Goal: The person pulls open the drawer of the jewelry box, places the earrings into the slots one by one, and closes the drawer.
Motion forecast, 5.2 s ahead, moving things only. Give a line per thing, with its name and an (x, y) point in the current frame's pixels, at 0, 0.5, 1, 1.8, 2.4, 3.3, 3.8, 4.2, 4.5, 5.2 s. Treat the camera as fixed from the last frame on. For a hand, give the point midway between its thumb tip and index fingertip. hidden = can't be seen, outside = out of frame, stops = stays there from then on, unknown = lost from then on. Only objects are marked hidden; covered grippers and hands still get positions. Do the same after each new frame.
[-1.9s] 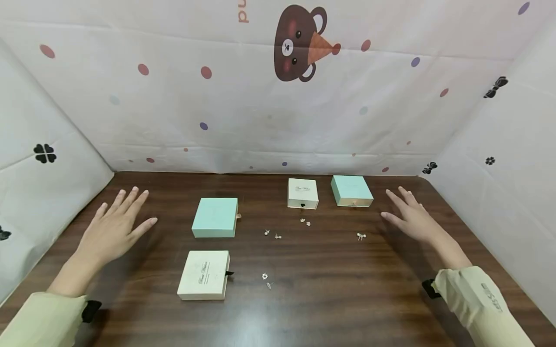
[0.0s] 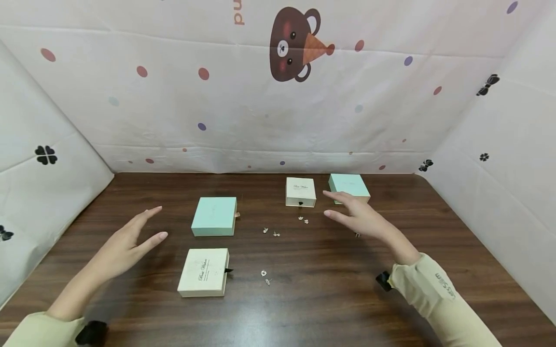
left hand: (161, 221) (170, 229) (181, 241) (194, 258) (195, 266) (195, 271) stops
right hand: (327, 202) (304, 214) (280, 228) (244, 255) (235, 271) (229, 279) (233, 280) (237, 279) (239, 280) (247, 278)

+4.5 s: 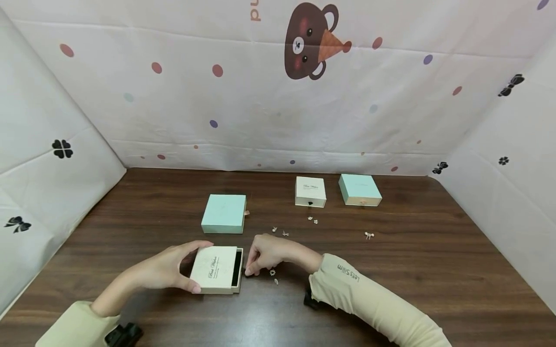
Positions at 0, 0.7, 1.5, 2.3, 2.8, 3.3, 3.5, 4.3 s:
cream jewelry box drawer: (236, 270) (240, 270) (246, 269) stops
white heart earring: (272, 272) (272, 272) (272, 272) (272, 272) (272, 272) (281, 273) (280, 272) (282, 267)
right hand: (249, 278) (257, 277) (265, 278) (269, 275) (282, 273) (282, 276) (282, 275) (284, 269)

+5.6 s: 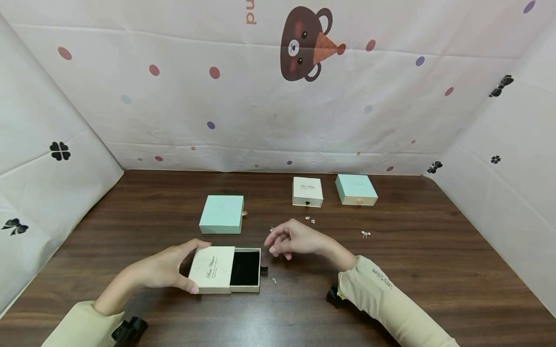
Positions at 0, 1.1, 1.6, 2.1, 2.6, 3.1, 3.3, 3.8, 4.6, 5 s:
white heart earring: (270, 248) (263, 250) (256, 253) (252, 259) (248, 263) stops
right hand: (270, 253) (261, 259) (255, 260) (250, 266) (247, 270) (246, 269) (246, 270) (246, 268) (247, 270) (252, 263)

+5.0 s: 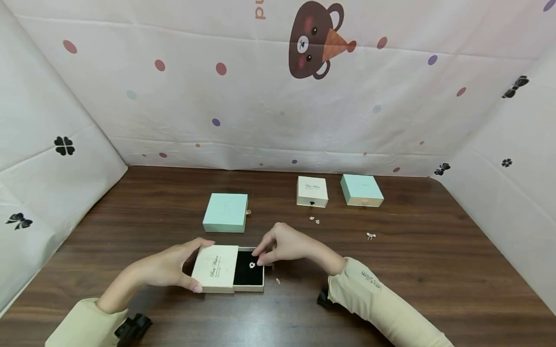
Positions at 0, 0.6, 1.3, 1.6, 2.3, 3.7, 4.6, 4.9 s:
white heart earring: (278, 280) (278, 280) (278, 280) (278, 280) (277, 281) (278, 275) (279, 271) (275, 266)
right hand: (256, 263) (272, 262) (277, 275) (278, 281) (279, 287) (279, 281) (278, 279) (275, 274)

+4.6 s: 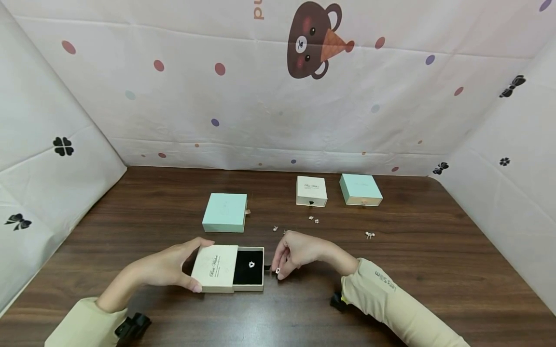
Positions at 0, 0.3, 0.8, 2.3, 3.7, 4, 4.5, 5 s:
white heart earring: (278, 271) (274, 265) (267, 262) (253, 267) (251, 273) (251, 273) (250, 284) (250, 284)
right hand: (278, 278) (275, 273) (266, 270) (252, 274) (252, 278) (252, 278) (254, 271) (270, 262)

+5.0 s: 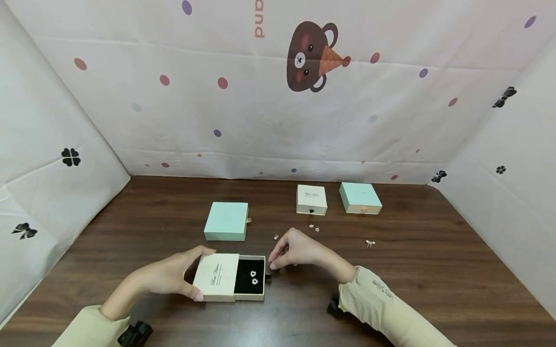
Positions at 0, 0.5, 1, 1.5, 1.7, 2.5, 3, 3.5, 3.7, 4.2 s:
right hand: (271, 269) (271, 276) (268, 278) (267, 278) (265, 278) (260, 278) (257, 277) (253, 277) (251, 277) (248, 278)

